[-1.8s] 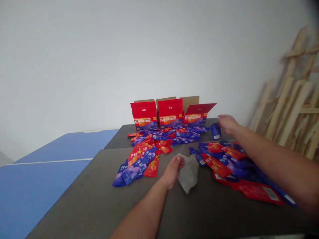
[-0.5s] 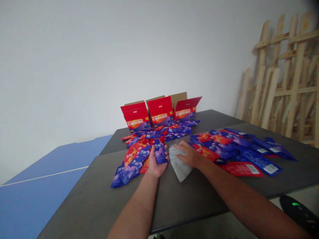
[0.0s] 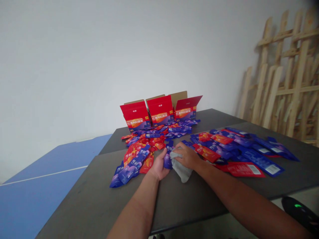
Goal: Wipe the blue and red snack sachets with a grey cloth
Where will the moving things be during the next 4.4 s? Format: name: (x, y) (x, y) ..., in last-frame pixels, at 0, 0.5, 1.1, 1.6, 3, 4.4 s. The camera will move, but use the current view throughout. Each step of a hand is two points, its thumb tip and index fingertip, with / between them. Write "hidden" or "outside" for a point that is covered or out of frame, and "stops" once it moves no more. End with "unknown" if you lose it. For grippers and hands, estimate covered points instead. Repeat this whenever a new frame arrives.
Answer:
grey cloth: (181, 167) (184, 155) (179, 168) (184, 151) (180, 162) (176, 173)
blue snack sachet: (168, 157) (169, 155) (170, 157) (170, 157) (163, 150) (168, 151)
left hand: (168, 149)/(175, 151) (166, 149)/(172, 150) (169, 150)/(177, 153) (168, 150)/(173, 151) (162, 148)/(162, 147) (166, 148)/(177, 153)
right hand: (175, 157)/(172, 154) (181, 145)/(180, 142) (175, 157)/(171, 151) (183, 141)/(183, 139) (177, 149)/(177, 147) (171, 162)/(167, 158)

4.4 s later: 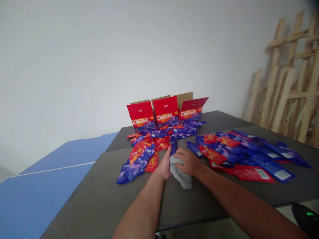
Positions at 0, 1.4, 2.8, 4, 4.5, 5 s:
grey cloth: (181, 173) (184, 158) (185, 166) stops
blue snack sachet: (173, 151) (176, 161) (214, 130) hidden hidden hidden
blue snack sachet: hidden hidden hidden (177, 132) (178, 132) (178, 150)
left hand: (171, 148)/(182, 154) (178, 151)/(182, 152) (178, 151)/(177, 149) (181, 156)/(181, 153) (179, 153)/(180, 152) (179, 155)/(179, 150)
right hand: (176, 162)/(172, 158) (183, 144)/(184, 143) (216, 131)/(220, 134) (178, 135)/(177, 128) (180, 131)/(175, 129) (181, 152)/(174, 144)

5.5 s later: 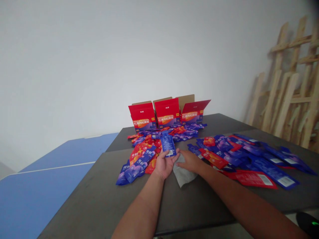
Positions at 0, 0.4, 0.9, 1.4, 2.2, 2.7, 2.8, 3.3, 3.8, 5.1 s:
grey cloth: (184, 172) (186, 166) (184, 175) (186, 163) (183, 179) (186, 161) (188, 159) (181, 180) (186, 157) (187, 165)
blue snack sachet: (168, 145) (167, 152) (173, 153) (177, 160) (173, 154) (177, 163) (177, 163) (174, 152) (178, 163) (177, 160)
left hand: (170, 151)/(170, 146) (164, 147)/(172, 148) (170, 148)/(179, 150) (181, 156)/(183, 150) (170, 149)/(180, 155) (178, 153)/(183, 160) (178, 153)/(182, 161) (173, 150)/(182, 157) (182, 154)/(187, 154) (179, 153)/(182, 151)
right hand: (177, 164)/(177, 155) (186, 157)/(180, 152) (178, 168)/(173, 166) (184, 151)/(182, 147) (176, 167)/(171, 165) (185, 148)/(184, 145) (187, 145)/(186, 143) (175, 166)/(172, 162) (186, 145)/(188, 143) (183, 151)/(182, 149)

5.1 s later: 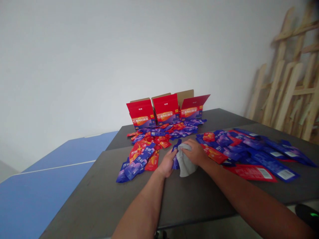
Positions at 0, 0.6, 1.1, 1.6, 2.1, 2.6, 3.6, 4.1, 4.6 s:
grey cloth: (186, 161) (181, 176) (185, 155) (179, 177) (183, 156) (182, 168) (182, 164) stops
blue snack sachet: (176, 156) (171, 150) (175, 160) (171, 150) (176, 161) (166, 151) (196, 131) hidden hidden
left hand: (178, 150)/(181, 147) (168, 145)/(180, 149) (175, 149)/(183, 152) (168, 145)/(176, 151) (179, 148)/(184, 147) (160, 143)/(168, 144) (173, 146)/(172, 142) (173, 147)/(174, 143) (179, 151)/(176, 147)
right hand: (182, 147)/(181, 146) (173, 165)/(171, 161) (183, 142)/(184, 141) (173, 164)/(170, 160) (183, 143)/(184, 141) (180, 152)/(178, 148) (197, 134)/(195, 128) unknown

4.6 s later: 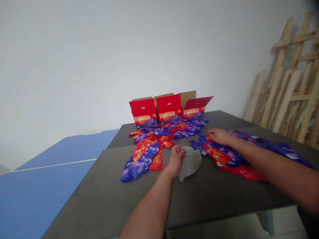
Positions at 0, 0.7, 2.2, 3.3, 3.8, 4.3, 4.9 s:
grey cloth: (190, 163) (190, 163) (188, 171) (193, 153) (187, 164) (194, 150) (186, 165)
red snack sachet: (168, 144) (168, 142) (177, 148) (180, 151) (181, 154) (184, 158) (181, 151)
left hand: (183, 151)/(180, 147) (179, 153)/(176, 152) (168, 142)/(180, 144) (173, 144)/(182, 146) (178, 147)/(188, 151) stops
right hand: (204, 135)/(204, 134) (169, 140)/(170, 141) (181, 163)/(178, 159) (189, 144)/(189, 142) (181, 155)/(179, 152) (191, 139)/(193, 139) (179, 156)/(178, 153)

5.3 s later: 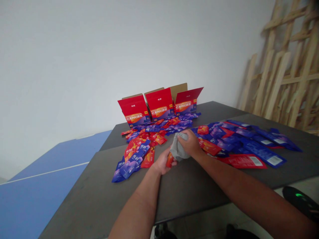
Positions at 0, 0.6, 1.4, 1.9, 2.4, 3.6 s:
grey cloth: (179, 147) (180, 151) (182, 158) (185, 147) (178, 167) (175, 166)
red snack sachet: (170, 158) (163, 146) (168, 148) (172, 151) (166, 148) (164, 148)
left hand: (174, 148)/(175, 153) (161, 141)/(162, 137) (165, 141)/(172, 140) (167, 142)/(177, 143) (161, 140)/(174, 141) (157, 140)/(172, 139)
right hand: (179, 136)/(180, 135) (178, 139)/(179, 138) (176, 147)/(176, 146) (182, 134)/(184, 134) (171, 158)/(170, 155) (170, 159)/(169, 156)

